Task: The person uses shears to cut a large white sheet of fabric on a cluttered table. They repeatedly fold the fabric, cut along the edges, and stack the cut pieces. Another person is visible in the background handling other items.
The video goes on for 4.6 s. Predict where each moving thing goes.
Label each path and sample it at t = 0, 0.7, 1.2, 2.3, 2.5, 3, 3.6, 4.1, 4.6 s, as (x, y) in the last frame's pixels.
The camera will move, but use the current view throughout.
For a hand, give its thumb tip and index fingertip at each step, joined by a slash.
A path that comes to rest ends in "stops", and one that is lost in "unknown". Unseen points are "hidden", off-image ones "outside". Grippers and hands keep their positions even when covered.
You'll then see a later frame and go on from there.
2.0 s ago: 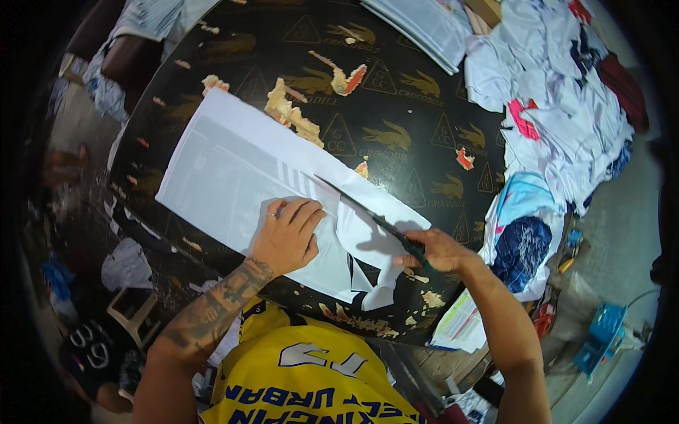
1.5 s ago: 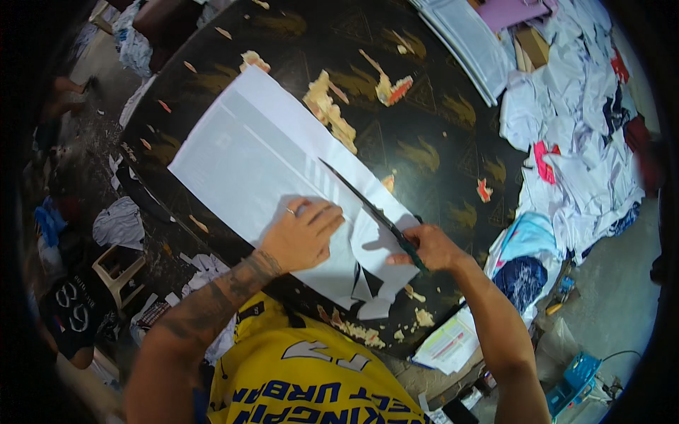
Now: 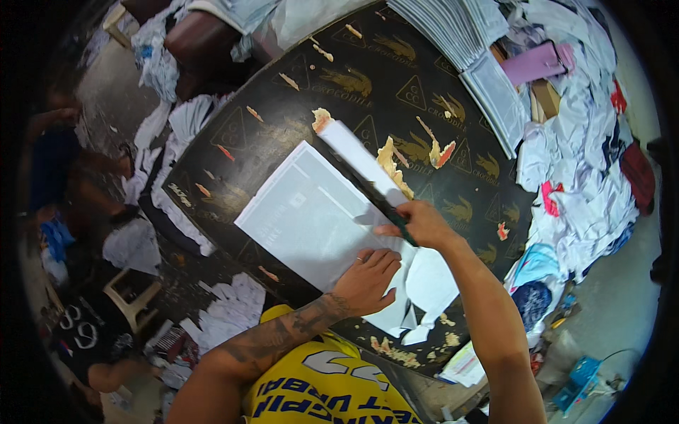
large green-handled shears: (380, 201) (344, 381) (302, 338) (334, 315) (332, 309) (351, 310) (430, 394) (422, 339) (420, 339)
white jersey panel with faint stripes: (318, 225) (380, 272) (385, 274) (377, 284) (377, 283) (379, 282) (372, 272) (350, 239) (362, 266)
small white corner offcut: hidden hidden hidden hidden hidden (390, 319) (342, 408) hidden hidden
left hand: (392, 291)/(396, 265) (386, 304)/(403, 304) (363, 308)/(368, 302) (365, 289)/(382, 287) (363, 286)/(381, 288) (362, 285)/(380, 288) (358, 387)/(365, 384) (327, 223)/(313, 176) (383, 308)/(389, 304)
right hand: (380, 236)/(409, 234) (316, 389)/(319, 398) (268, 346)/(266, 351) (317, 306)/(292, 310) (314, 298)/(292, 307) (342, 298)/(314, 312) (405, 396)/(392, 400) (404, 361)/(407, 371) (406, 363)/(413, 372)

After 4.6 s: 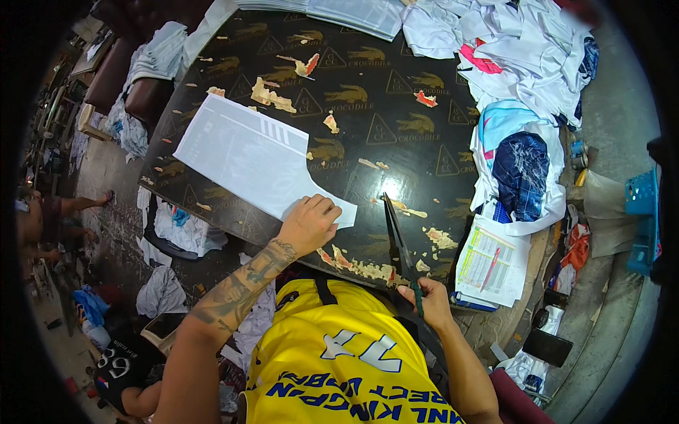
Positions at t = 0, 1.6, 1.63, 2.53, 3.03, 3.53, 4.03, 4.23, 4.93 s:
large green-handled shears: (404, 255) (357, 275) (356, 273) (343, 251) (358, 239) (344, 241) (419, 254) (403, 251) (403, 241)
left hand: (332, 224)/(333, 216) (311, 253)/(315, 239) (311, 253)/(315, 239) (311, 252)/(316, 237) (317, 242)/(322, 227) (310, 241)/(315, 221) (345, 248)/(347, 219) (341, 254)/(345, 226) (292, 203)/(289, 180)
right hand: (399, 290)/(417, 302) (349, 310)/(373, 318) (348, 309)/(373, 318) (332, 285)/(354, 294) (359, 270)/(375, 285) (336, 278)/(350, 286) (423, 285)/(431, 285) (411, 279)/(422, 276) (399, 272)/(409, 277)

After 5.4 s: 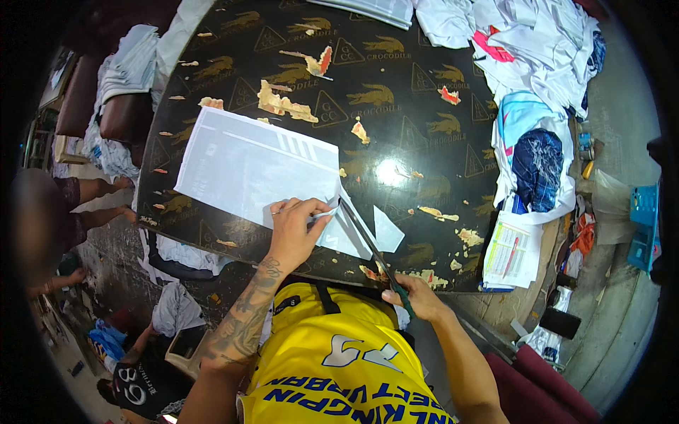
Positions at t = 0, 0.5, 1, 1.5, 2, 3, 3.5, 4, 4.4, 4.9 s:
large green-handled shears: (377, 254) (364, 240) (352, 242) (343, 225) (347, 215) (466, 242) (474, 227) stops
triangular white fabric piece: (386, 232) (386, 232) (386, 232) (386, 232) (386, 232) (386, 232) (390, 226) (309, 226) (263, 195) (263, 195)
left hand: (327, 219)/(325, 212) (338, 226)/(340, 219) (322, 226)/(325, 213) (316, 229)/(323, 216) (314, 226)/(323, 214) (278, 207)/(265, 203) (362, 235)/(356, 218) (314, 227)/(313, 220) (278, 216)/(262, 212) (332, 251)/(327, 235)
right hand: (380, 295)/(385, 286) (359, 282)/(374, 282) (339, 283)/(353, 290) (327, 272)/(343, 280) (332, 256)/(349, 271) (455, 268)/(465, 263) (392, 203)/(396, 197) (309, 203)/(313, 195) (319, 170)/(323, 151) (388, 222)/(393, 215)

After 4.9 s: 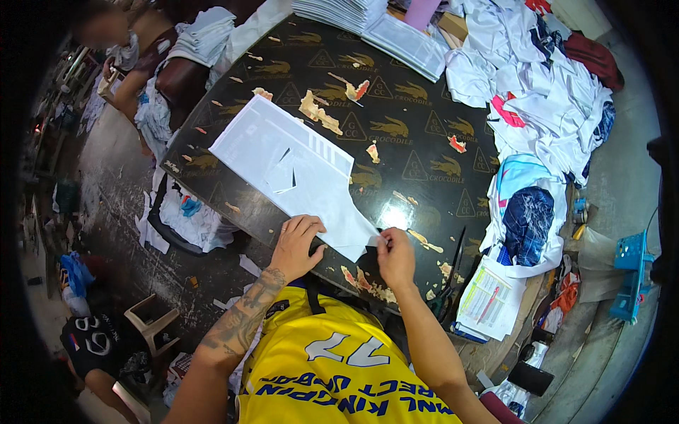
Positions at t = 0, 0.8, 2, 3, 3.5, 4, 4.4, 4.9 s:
white jersey panel with faint stripes: (294, 175) (289, 185) outside outside stops
white sheet with navy slogan print: hidden hidden hidden (494, 36) (501, 50) (531, 43) (574, 18) (284, 64)
left hand: (321, 248)/(321, 232) (261, 209)/(245, 198) outside (319, 105)/(312, 79) (309, 107)/(307, 79) (311, 109)/(307, 81) (388, 63)/(368, 27) unknown
right hand: (378, 241)/(384, 235) (298, 155)/(306, 143) outside (460, 99)/(474, 96) (491, 70)/(500, 69) (544, 74)/(550, 80) unknown

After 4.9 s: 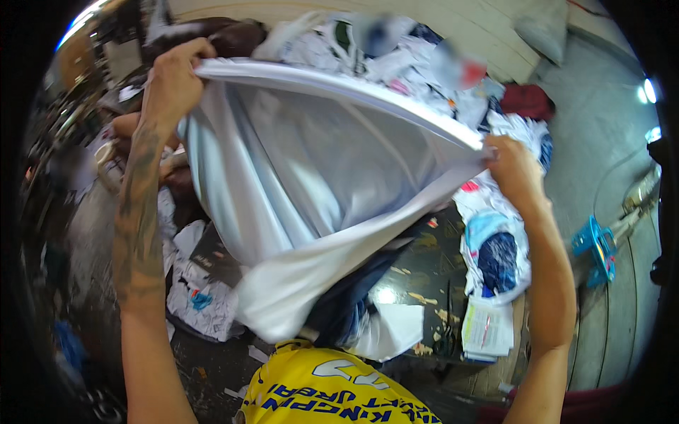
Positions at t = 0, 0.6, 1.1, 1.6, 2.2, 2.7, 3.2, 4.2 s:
large green-handled shears: (447, 323) (447, 323) (447, 323) (447, 323) (447, 323) (447, 323) (447, 323) (402, 348)
white sheet with navy slogan print: (329, 191) (242, 285) (234, 236) (306, 248) (320, 242) (341, 233) (334, 230) (348, 242)
left hand: (192, 77)/(202, 61) (335, 343)/(328, 315) (71, 229)/(66, 223) (239, 362)/(218, 336) (277, 197)/(261, 172) (293, 175)/(280, 151) (266, 289)/(236, 272) (364, 348)/(362, 346)
right hand: (498, 161)/(491, 146) (436, 282)/(426, 257) (487, 92)/(477, 72) (424, 313)/(426, 282) (371, 304)/(390, 282) (383, 292)/(407, 275) (432, 358)/(449, 344) (403, 375)/(407, 372)

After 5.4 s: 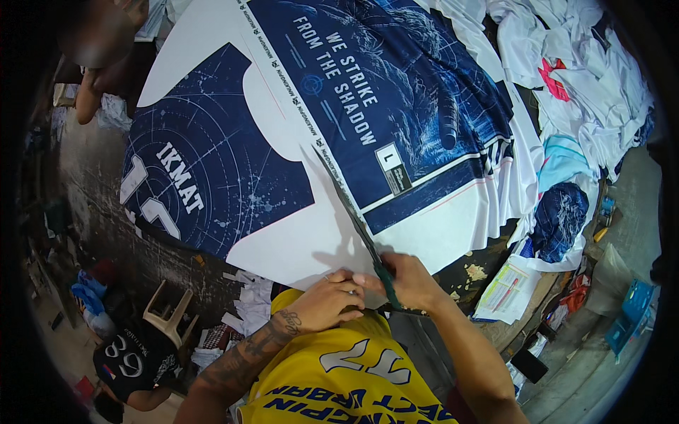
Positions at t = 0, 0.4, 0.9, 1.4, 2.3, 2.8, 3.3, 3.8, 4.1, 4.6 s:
large green-handled shears: (361, 231) (337, 186) (301, 121) (262, 52) (504, 282) stops
white sheet with navy slogan print: (339, 122) (338, 116) (350, 125) (348, 81) (398, 127) (417, 187) (574, 83) stops
navy number 12 jersey panel: hidden hidden hidden hidden (204, 201) (209, 205) (235, 253) (289, 243) (308, 223) (338, 170)
left hand: (359, 316)/(359, 307) (361, 309)/(360, 302) (369, 301)/(368, 306) (277, 154)/(276, 168) (320, 114)/(289, 100) (324, 253)/(318, 239) (190, 278)/(190, 253) (222, 147)/(212, 107) (186, 162)/(159, 137) (240, 36)/(219, 8)
right hand: (356, 280)/(382, 274) (328, 238)/(365, 244) (285, 174)/(328, 188) (241, 75)/(284, 106) (474, 297)/(482, 301) (425, 291)/(455, 265) (412, 307)/(474, 236) (429, 294)/(438, 290) (406, 263)/(433, 242) (469, 168)/(495, 156)

